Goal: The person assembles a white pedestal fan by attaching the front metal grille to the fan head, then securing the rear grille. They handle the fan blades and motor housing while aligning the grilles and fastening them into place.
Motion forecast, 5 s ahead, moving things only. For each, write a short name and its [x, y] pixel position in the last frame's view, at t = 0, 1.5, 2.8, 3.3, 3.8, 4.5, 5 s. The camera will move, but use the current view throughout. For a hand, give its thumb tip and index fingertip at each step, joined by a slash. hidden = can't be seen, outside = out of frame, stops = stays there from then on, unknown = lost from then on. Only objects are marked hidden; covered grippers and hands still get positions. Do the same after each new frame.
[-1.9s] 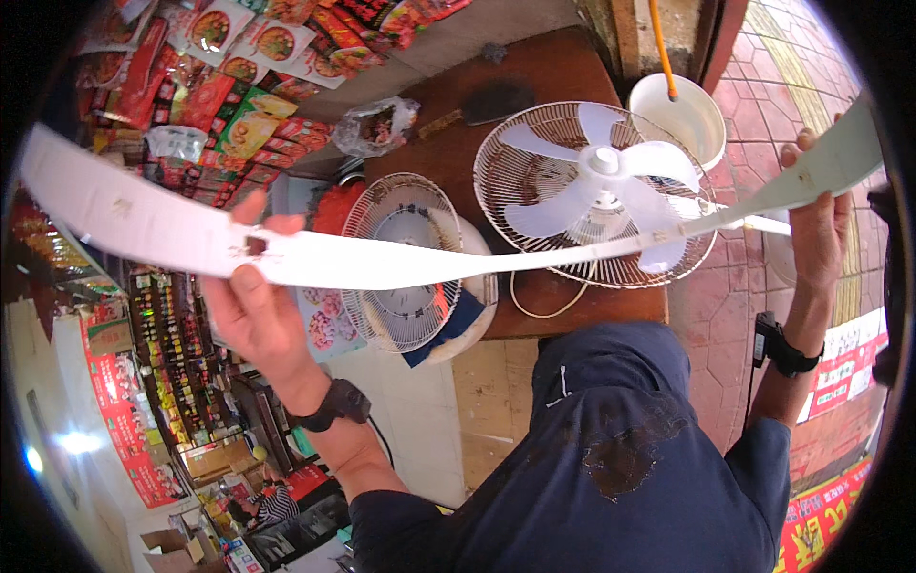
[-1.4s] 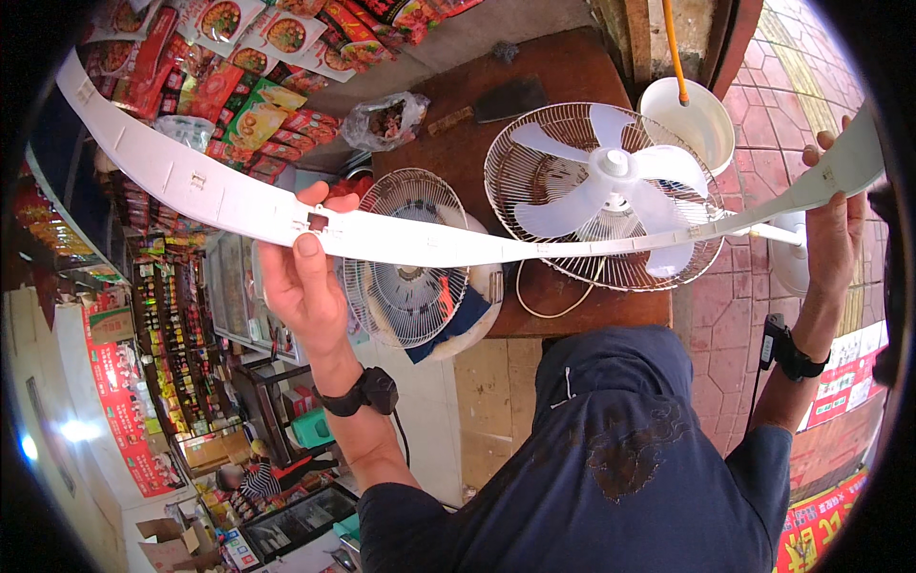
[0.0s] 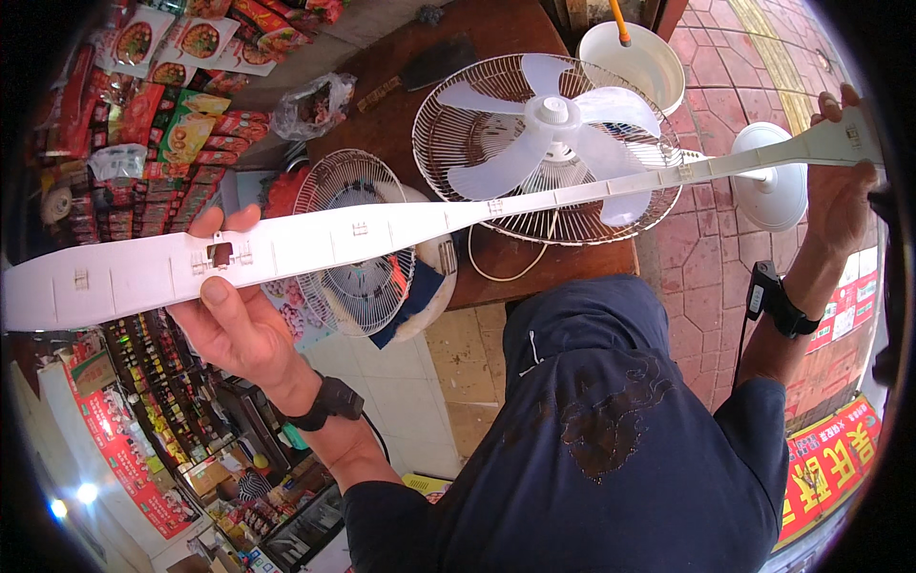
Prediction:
white plastic fan rim ring: [437, 218] [590, 174] [560, 219] [546, 231] [537, 230] [533, 200] [534, 198]
left hand: [203, 279]/[160, 237] [192, 337]/[143, 277] [234, 507]/[131, 349] [249, 517]/[137, 360] [252, 508]/[157, 390] [259, 502]/[161, 412] [252, 503]/[164, 407]

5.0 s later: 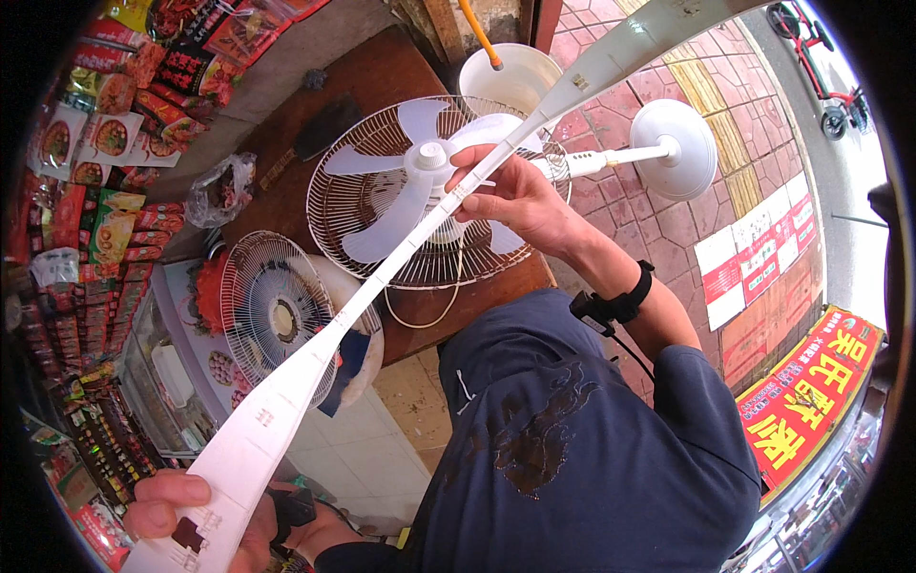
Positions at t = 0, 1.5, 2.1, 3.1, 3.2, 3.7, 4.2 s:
white plastic fan rim ring: [396, 261] [323, 289] [312, 302] [301, 299] [309, 290] [340, 288] [355, 277]
left hand: [232, 572]/[142, 502] [181, 383]/[140, 341] [214, 314]/[189, 278] [229, 324]/[177, 296] [253, 322]/[188, 295] [303, 347]/[184, 336] [321, 338]/[198, 326]
right hand: [467, 201]/[452, 163] [494, 177]/[498, 142] [510, 233]/[496, 180] [491, 236]/[481, 186] [456, 240]/[443, 192] [417, 253]/[400, 226] [404, 250]/[383, 221]

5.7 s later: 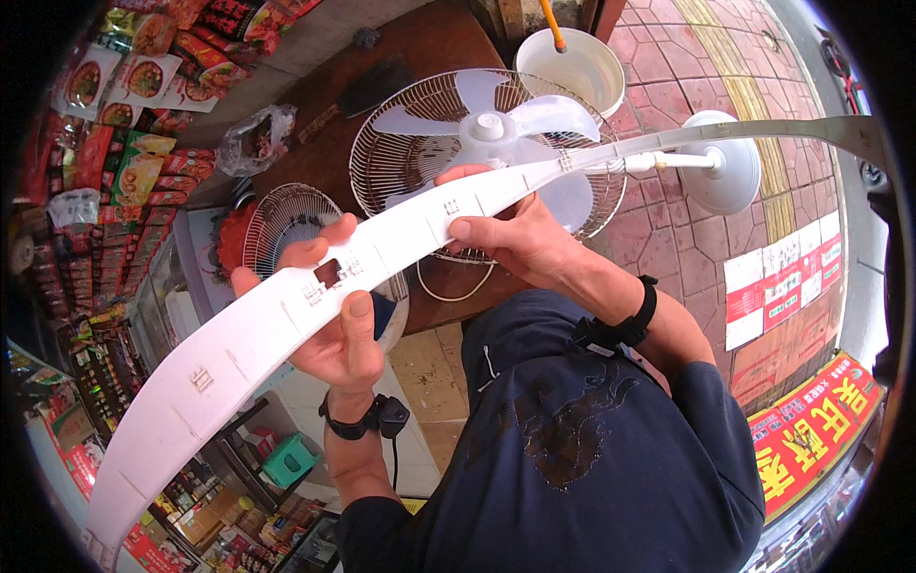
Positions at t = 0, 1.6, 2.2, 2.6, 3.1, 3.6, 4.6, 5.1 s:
left hand: [357, 291]/[223, 267] [373, 292]/[252, 242] [361, 282]/[260, 236] [360, 278]/[262, 233] [351, 272]/[268, 223] [337, 277]/[270, 220] [328, 281]/[274, 218] [361, 270]/[278, 216]
right hand: [452, 225]/[435, 182] [465, 200]/[446, 179] [463, 212]/[442, 183] [465, 211]/[444, 179] [464, 214]/[448, 181] [456, 234]/[443, 185] [453, 240]/[442, 188] [459, 241]/[450, 189]

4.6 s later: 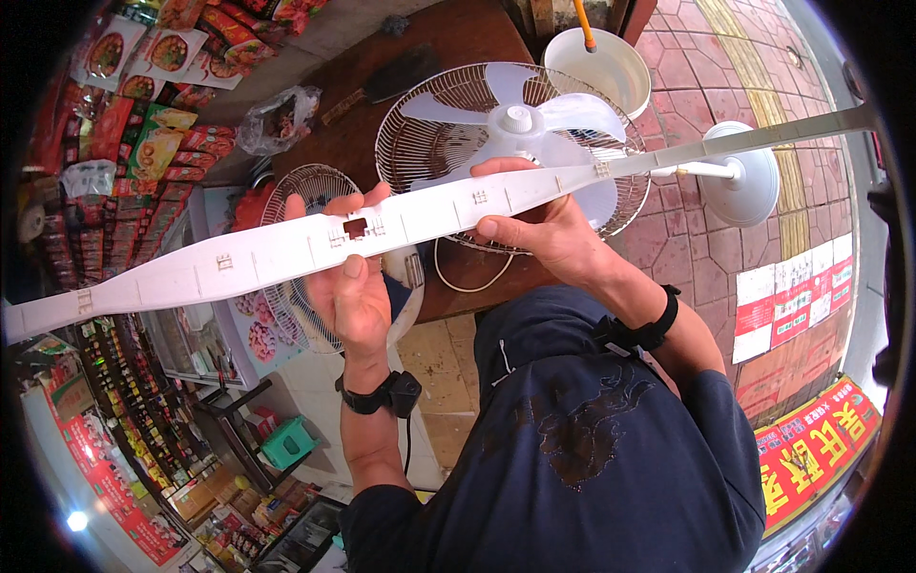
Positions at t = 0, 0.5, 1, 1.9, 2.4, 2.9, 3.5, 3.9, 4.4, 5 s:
white plastic fan rim ring: [429, 213] [418, 217] [418, 214] [401, 222] stops
left hand: [351, 258]/[299, 192] [385, 250]/[303, 190] [389, 246]/[308, 187] [366, 230]/[329, 178] stops
right hand: [480, 226]/[471, 174] [486, 228]/[480, 176] [486, 225]/[481, 174] [486, 251]/[498, 207] [492, 248]/[504, 207] [495, 250]/[507, 207] stops

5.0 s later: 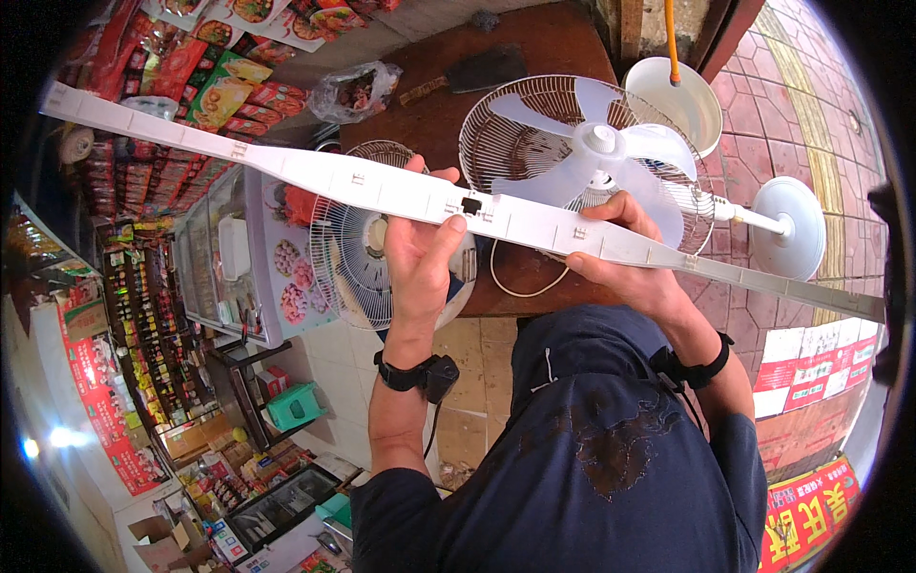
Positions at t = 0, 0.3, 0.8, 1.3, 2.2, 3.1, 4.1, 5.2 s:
white plastic fan rim ring: [487, 215] [461, 215] [467, 217] [464, 221] [458, 232] [436, 220] [453, 208] [420, 197]
left hand: [452, 214]/[412, 160] [388, 196]/[346, 157] [395, 195]/[364, 159] [389, 196]/[367, 156] [335, 183]/[346, 154] [339, 182]/[363, 175] [394, 178]/[408, 161] [308, 164]/[317, 156]
right hand: [573, 261]/[588, 223] [580, 265]/[595, 229] [589, 275]/[606, 237] [594, 273]/[610, 240] [609, 301]/[633, 265] [613, 315]/[640, 268] [626, 287]/[664, 264] [656, 292]/[692, 272]

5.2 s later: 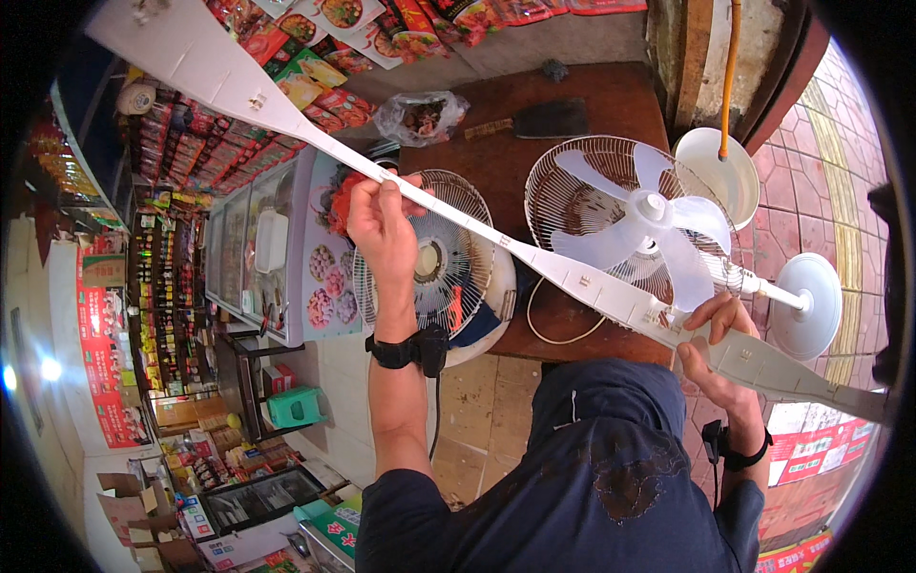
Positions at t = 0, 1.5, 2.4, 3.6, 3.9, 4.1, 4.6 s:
white plastic fan rim ring: [494, 236] [575, 294] [638, 225] [631, 239] stops
left hand: [387, 181]/[395, 176] [522, 255]/[516, 221] [491, 194]/[501, 183] [518, 188]/[518, 178] [528, 184]/[526, 172] [529, 184]/[527, 172] [512, 197]/[514, 182]
right hand: [683, 352]/[716, 337] [621, 310]/[636, 285] [768, 219]/[752, 218] [731, 243]/[726, 239] stops

